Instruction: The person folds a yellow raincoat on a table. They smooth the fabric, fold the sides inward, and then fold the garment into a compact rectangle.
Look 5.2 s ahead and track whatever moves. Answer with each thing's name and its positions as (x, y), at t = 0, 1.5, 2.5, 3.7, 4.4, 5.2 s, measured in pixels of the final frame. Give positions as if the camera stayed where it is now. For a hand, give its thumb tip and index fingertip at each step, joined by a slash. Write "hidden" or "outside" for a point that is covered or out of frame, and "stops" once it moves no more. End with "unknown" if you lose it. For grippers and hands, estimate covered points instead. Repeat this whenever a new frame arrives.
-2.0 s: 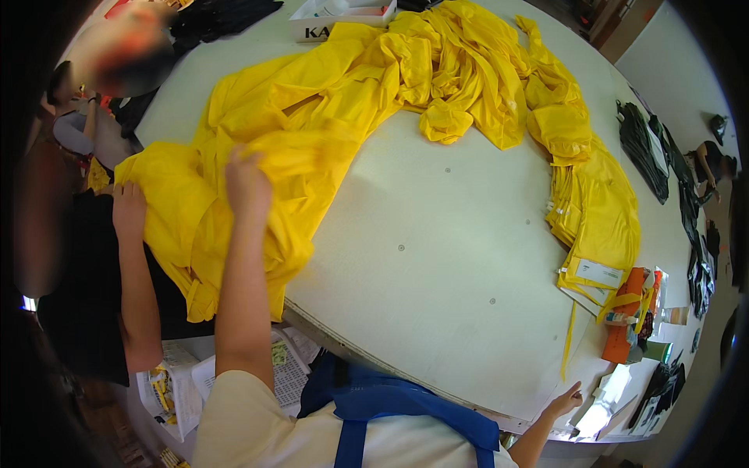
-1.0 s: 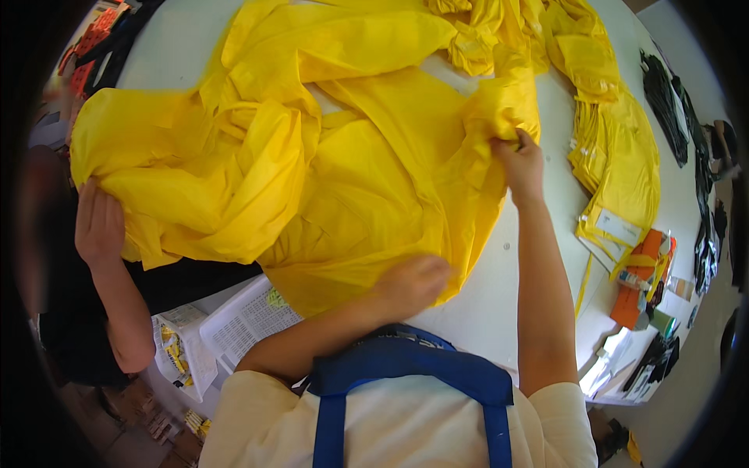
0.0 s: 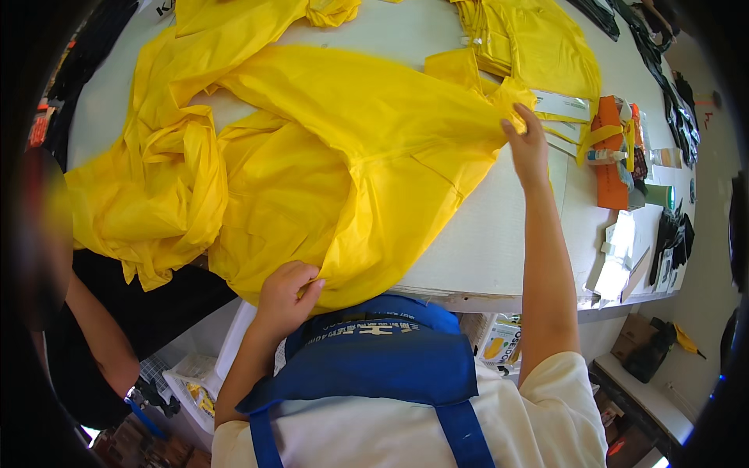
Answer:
yellow raincoat: (357, 170) (329, 232) (348, 211) (396, 211) (375, 156) (343, 194)
small thread snips: hidden (610, 154) hidden (573, 76) hidden hidden
left hand: (322, 284)/(318, 280) (265, 338)/(262, 338) (265, 304)/(257, 294) (289, 353)/(289, 357) (236, 286)/(242, 292) (192, 230)/(177, 224)
right hand: (500, 121)/(513, 105) (579, 156)/(577, 149) (582, 163)/(602, 142) (563, 69)/(551, 65) (688, 186)/(685, 171) (520, 214)/(547, 190)

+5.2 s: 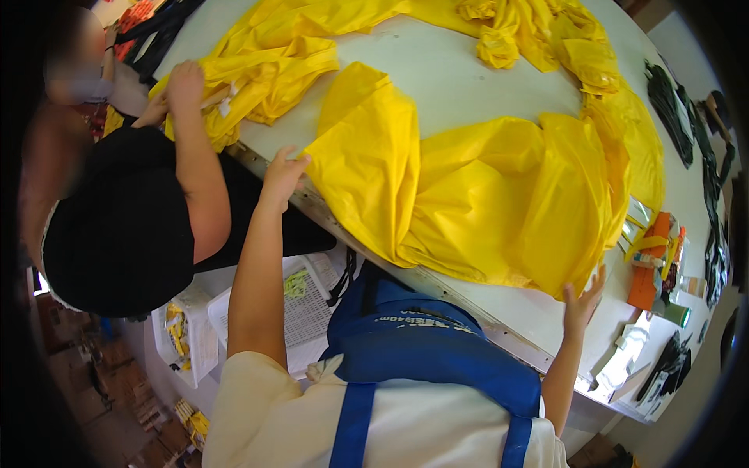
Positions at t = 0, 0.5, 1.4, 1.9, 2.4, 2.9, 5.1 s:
yellow raincoat: (468, 199) (460, 221) (473, 207) (456, 222) (483, 223) (483, 170) (421, 171)
left hand: (309, 158)/(292, 145) (293, 232)/(291, 204) (256, 196)/(243, 179) (274, 221)/(267, 183) (253, 145)/(246, 127) (275, 81)/(280, 80) outside
right hand: (576, 280)/(602, 269) (602, 299)/(608, 288) (659, 251)/(668, 233) (546, 295)/(576, 268) (731, 268)/(725, 258) (728, 213)/(726, 204) unknown

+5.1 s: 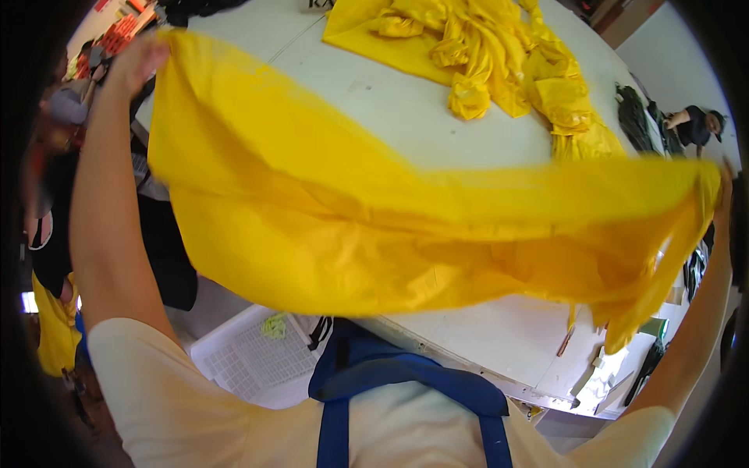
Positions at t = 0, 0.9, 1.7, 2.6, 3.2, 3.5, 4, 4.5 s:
yellow raincoat: (392, 228) (385, 147) (470, 225) (472, 225) (423, 212) (402, 207) (379, 204) (355, 189)
left hand: (148, 36)/(151, 38) (160, 155)/(160, 160) (371, 230)/(383, 198) (467, 347)/(470, 321) (359, 299)/(348, 278) (279, 248)/(278, 242) (285, 228)/(287, 219) (225, 215)/(224, 215)

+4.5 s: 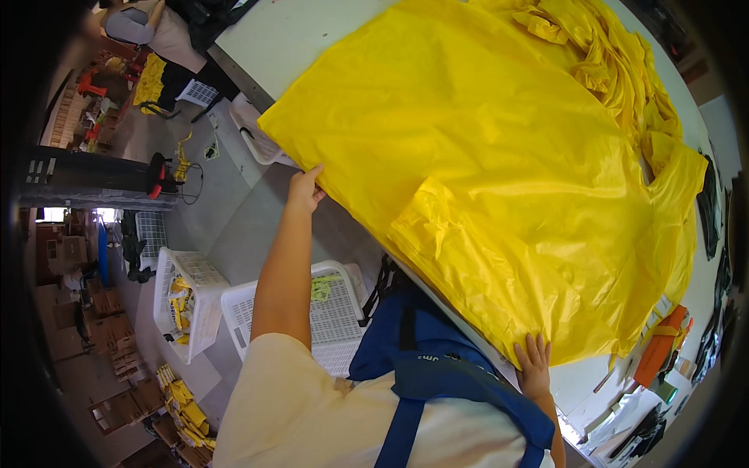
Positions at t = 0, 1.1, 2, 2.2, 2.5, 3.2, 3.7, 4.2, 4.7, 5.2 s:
yellow raincoat: (486, 181) (511, 166) (510, 207) (506, 203) (509, 190) (507, 205) (519, 173) (503, 167) (497, 181) (485, 182)
left hand: (320, 165)/(317, 164) (315, 56)/(314, 56) (438, 210)/(447, 180) (404, 169)/(408, 143) (388, 43)/(379, 27) (429, 105)/(422, 99) (305, 16)/(317, 7) (309, 1)/outside (361, 54)/(339, 42) (385, 51)/(377, 49)
right hand: (518, 367)/(516, 347) (623, 327)/(628, 313) (602, 346)/(612, 340) (579, 335)/(593, 321) (579, 337)/(592, 323) (580, 338)/(594, 329) (604, 324)/(617, 316) (646, 253)/(644, 242) (646, 242)/(646, 237) (633, 215)/(633, 197)

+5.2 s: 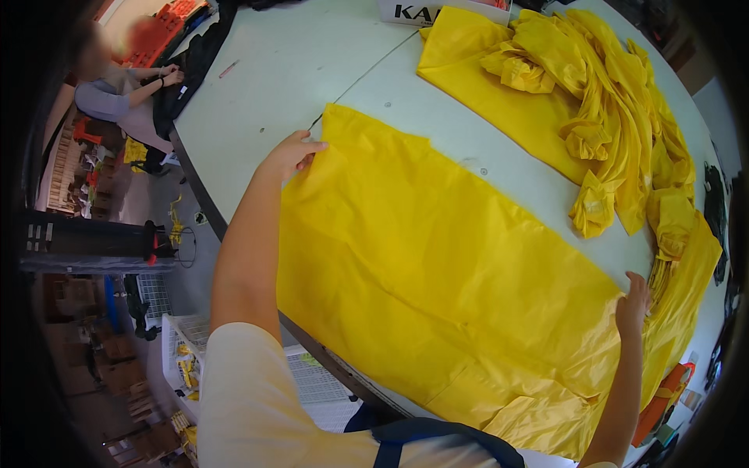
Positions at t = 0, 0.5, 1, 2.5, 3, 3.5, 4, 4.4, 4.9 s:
yellow raincoat: (451, 287) (430, 304) (475, 339) (409, 275) (419, 281) (417, 267) (407, 265) (417, 278) (419, 295)
left hand: (321, 147)/(316, 140) (280, 301)/(308, 253) (410, 251)/(445, 225) (278, 199)/(290, 187) (300, 217)/(308, 200) (283, 200)/(268, 175) (243, 249)/(239, 236) (256, 231)/(253, 222) (232, 242)/(223, 222)
right hand: (627, 297)/(629, 276) (416, 257)/(397, 221) (394, 343)/(363, 330) (561, 243)/(567, 234) (564, 241)/(567, 237) (567, 233)/(571, 229) (404, 354)/(395, 331) (414, 399)/(418, 369) (460, 417)/(452, 392)

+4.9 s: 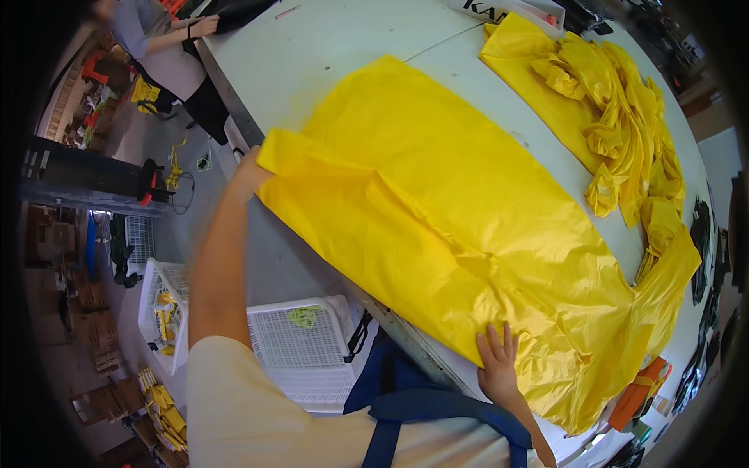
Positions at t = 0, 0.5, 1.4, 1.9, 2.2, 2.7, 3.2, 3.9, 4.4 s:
yellow raincoat: (468, 234) (475, 244) (542, 308) (582, 313) (562, 309) (545, 315) (529, 300) (564, 318) (570, 330)
left hand: (275, 166)/(267, 146) (310, 136)/(303, 117) (593, 339)/(608, 316) (601, 336)/(616, 316) (571, 342)/(578, 334) (571, 271)/(579, 239) (591, 262)/(604, 241) (563, 365)/(571, 342) (552, 366)/(577, 363)
right hand: (484, 365)/(480, 337) (513, 331)/(530, 309) (677, 276)/(681, 292) (608, 284)/(605, 266) (614, 358)/(639, 343) (599, 380)/(602, 375) (592, 389)/(601, 382) (570, 385)/(599, 327) (583, 369)/(597, 360)

